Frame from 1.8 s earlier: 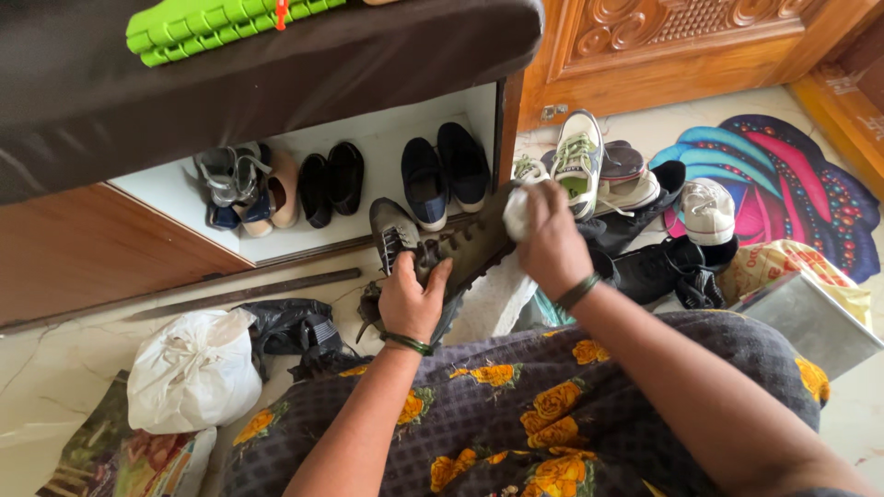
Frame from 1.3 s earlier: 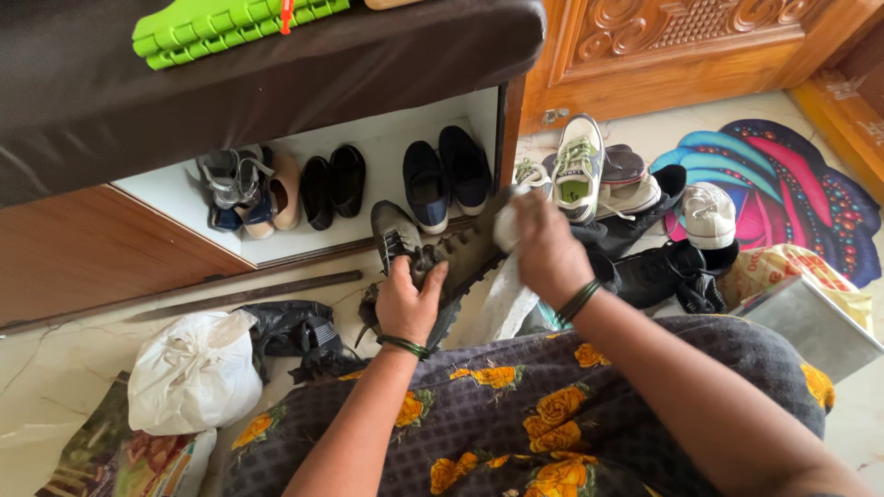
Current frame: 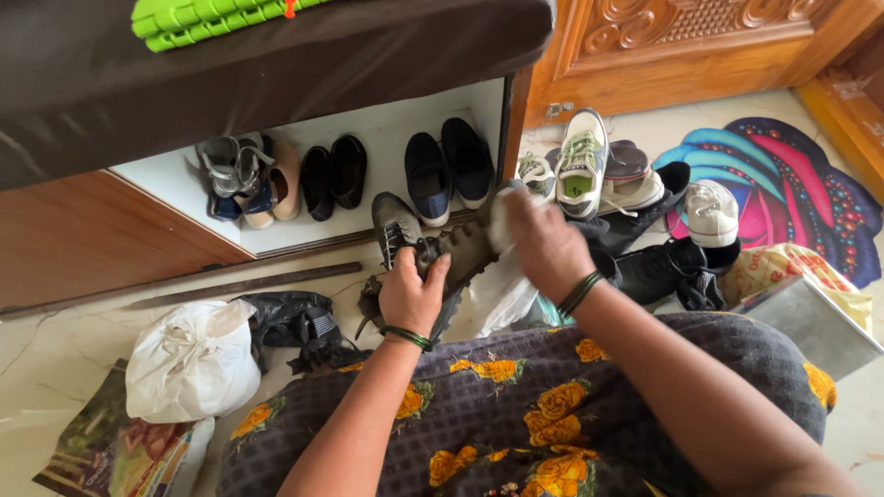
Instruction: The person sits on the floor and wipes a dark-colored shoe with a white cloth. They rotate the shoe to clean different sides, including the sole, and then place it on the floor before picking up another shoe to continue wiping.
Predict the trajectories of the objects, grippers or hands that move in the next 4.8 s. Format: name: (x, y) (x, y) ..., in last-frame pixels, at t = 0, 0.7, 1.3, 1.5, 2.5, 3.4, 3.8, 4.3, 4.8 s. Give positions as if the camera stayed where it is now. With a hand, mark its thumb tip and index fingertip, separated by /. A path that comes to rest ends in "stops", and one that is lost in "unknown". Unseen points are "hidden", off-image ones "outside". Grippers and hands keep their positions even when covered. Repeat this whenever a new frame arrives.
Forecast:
grey-olive hiking shoe: (453, 257) (453, 259) (451, 260) (454, 262) (464, 251) (441, 239) (429, 242) (425, 242) (427, 249)
white wiping cloth: (503, 269) (487, 278) (484, 253) (500, 275) (536, 254) (547, 227) (512, 272) (469, 280) (512, 279)
left hand: (447, 257)/(423, 259) (446, 260)/(424, 255) (443, 261)/(423, 257) (446, 261)/(425, 255) (405, 250)/(416, 251) (452, 279)/(447, 254) (440, 272)/(440, 270) (433, 272)/(432, 269) (445, 280)/(442, 276)
right hand: (528, 242)/(516, 189) (514, 247)/(494, 214) (494, 290)/(463, 245) (523, 246)/(509, 203) (535, 223)/(550, 182) (564, 205)/(594, 154) (490, 294)/(456, 265) (487, 289)/(462, 271) (534, 245)/(491, 219)

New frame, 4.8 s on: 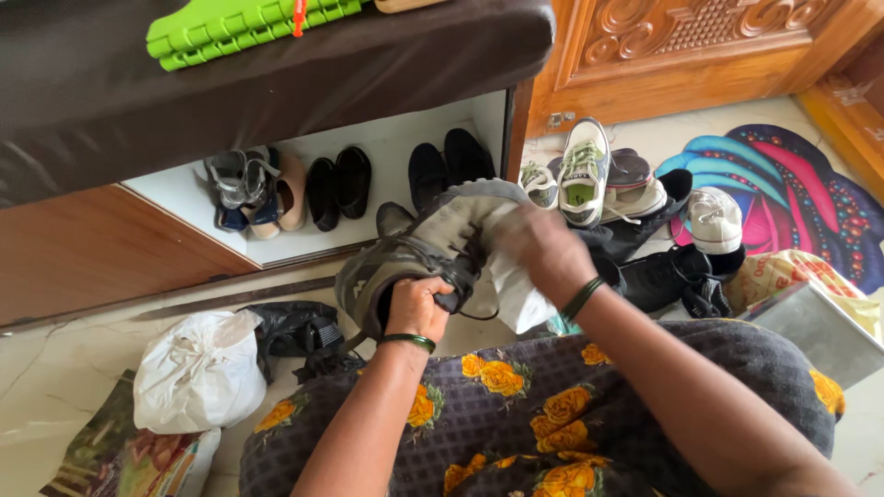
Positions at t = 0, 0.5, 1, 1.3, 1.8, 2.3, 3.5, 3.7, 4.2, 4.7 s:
grey-olive hiking shoe: (430, 254) (431, 254) (434, 255) (434, 259) (431, 274) (431, 281) (434, 275) (425, 281) (433, 258) (447, 269)
white wiping cloth: (514, 283) (515, 267) (517, 253) (519, 256) (519, 254) (494, 236) (527, 273) (503, 252) (564, 260) (572, 258)
left hand: (447, 285)/(445, 281) (453, 292)/(457, 285) (459, 291)/(460, 285) (466, 292)/(466, 292) (472, 303)/(475, 292) (477, 300)/(479, 286) (475, 313)/(477, 307) (479, 313)/(479, 308) (437, 286)/(438, 276) (457, 310)/(462, 298)
right hand: (535, 249)/(493, 224) (542, 242)/(527, 209) (527, 246)/(512, 207) (539, 236)/(522, 195) (528, 252)/(515, 207) (522, 264)/(490, 218) (542, 245)/(546, 203) (533, 253)/(505, 207) (578, 214)/(568, 178) (580, 238)/(556, 212)

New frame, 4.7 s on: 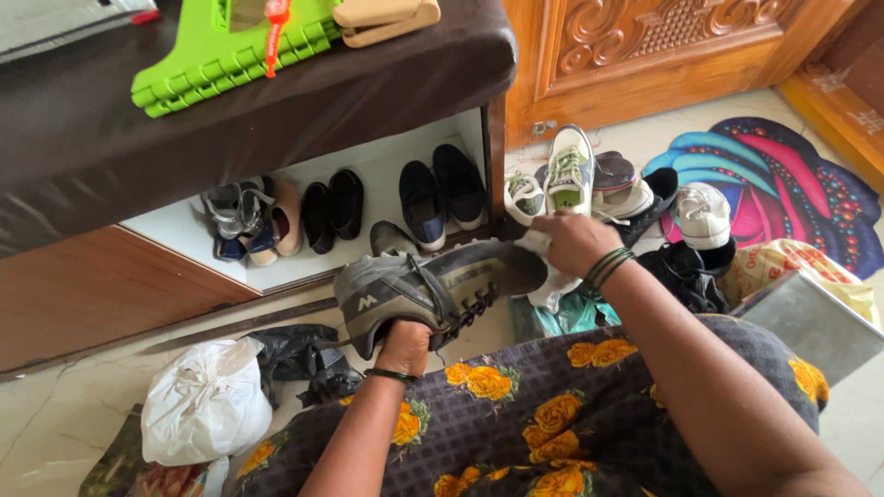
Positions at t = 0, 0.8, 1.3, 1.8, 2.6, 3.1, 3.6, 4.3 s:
grey-olive hiking shoe: (431, 286) (431, 286) (425, 280) (419, 282) (406, 291) (413, 295) (420, 294) (411, 295)
white wiping cloth: (550, 268) (551, 265) (556, 262) (519, 239) (466, 274) (466, 258) (480, 286) (441, 288)
left hand: (443, 326)/(447, 314) (406, 300)/(415, 296) (400, 308)/(410, 305) (450, 316)/(448, 301) (457, 321)/(459, 316) (469, 313)/(468, 302) (467, 315)/(473, 301) (466, 319)/(466, 307)
right hand: (556, 248)/(531, 224) (559, 246)/(512, 235) (565, 237)/(531, 231) (531, 243)/(513, 191) (505, 279)/(457, 250) (501, 277)/(463, 233) (493, 283)/(462, 238) (485, 322)/(432, 284)

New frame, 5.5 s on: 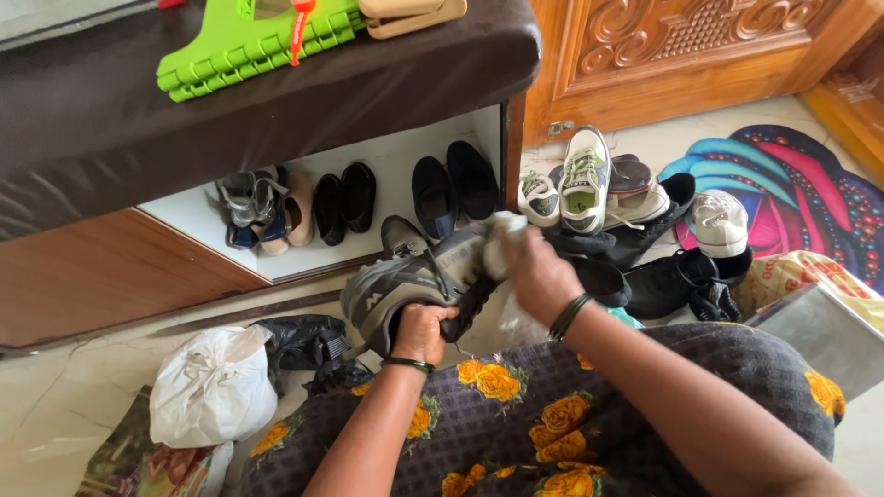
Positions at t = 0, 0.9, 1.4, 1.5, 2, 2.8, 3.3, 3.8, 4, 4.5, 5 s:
grey-olive hiking shoe: (421, 283) (437, 303) (402, 272) (402, 268) (415, 277) (426, 274) (429, 283) (424, 285) (425, 278) (422, 285) (429, 282)
white wiping cloth: (506, 262) (502, 285) (513, 289) (519, 314) (508, 252) (522, 281) (510, 282) (489, 264) (461, 264) (485, 261) (500, 267)
left hand: (451, 308)/(451, 302) (469, 310)/(472, 296) (435, 296)/(434, 290) (428, 297)/(427, 294) (411, 263)/(447, 254) (439, 278)/(450, 267) (469, 300)/(475, 290) (436, 277)/(461, 267) (409, 270)/(454, 264) stops
right hand: (520, 267)/(505, 237) (486, 276)/(492, 252) (514, 267)/(518, 263) (528, 285)/(538, 270) (482, 294)/(440, 257) (536, 251)/(522, 208) (527, 268)/(509, 214) (514, 271)/(487, 232) (494, 295)/(448, 265) (510, 266)/(489, 230) (516, 265)/(493, 223)

